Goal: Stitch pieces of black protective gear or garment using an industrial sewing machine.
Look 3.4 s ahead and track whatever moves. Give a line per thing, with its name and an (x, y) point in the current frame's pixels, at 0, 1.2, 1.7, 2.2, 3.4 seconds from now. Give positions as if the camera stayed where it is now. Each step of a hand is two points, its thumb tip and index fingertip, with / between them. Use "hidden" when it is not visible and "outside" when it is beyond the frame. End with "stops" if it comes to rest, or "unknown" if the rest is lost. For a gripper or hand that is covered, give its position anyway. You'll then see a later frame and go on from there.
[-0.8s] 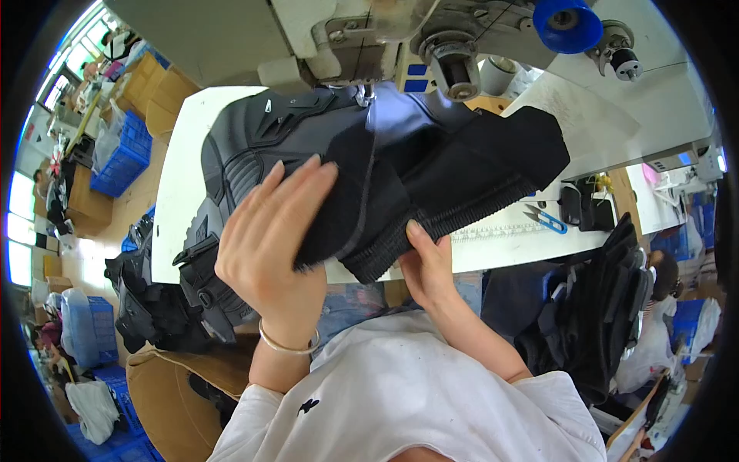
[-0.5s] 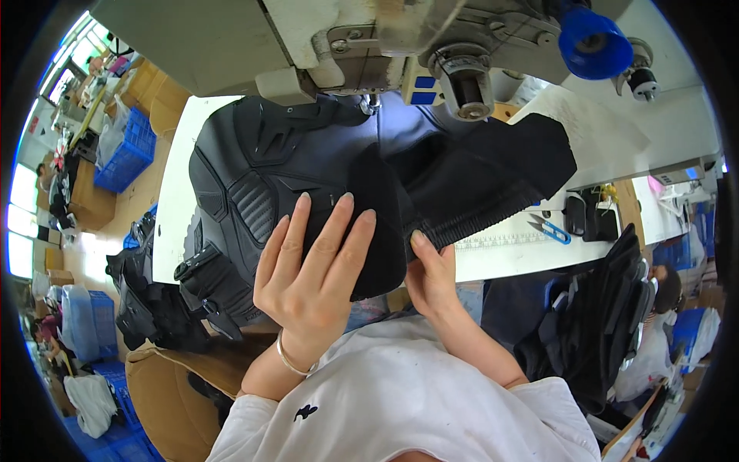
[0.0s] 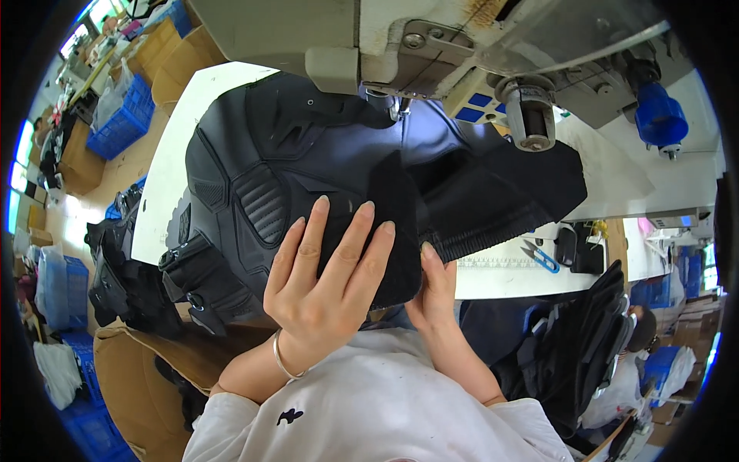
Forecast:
black armored protective vest: (352, 191) (356, 181) (357, 182) (353, 175) (349, 153)
left hand: (368, 250)/(379, 226) (347, 214)/(363, 183) (366, 228)/(377, 209) (371, 216)/(381, 198) (339, 183)/(353, 167)
right hand: (416, 248)/(422, 221) (415, 218)/(427, 195) (417, 217)/(422, 194) (423, 207)/(426, 187) (400, 197)/(401, 181)

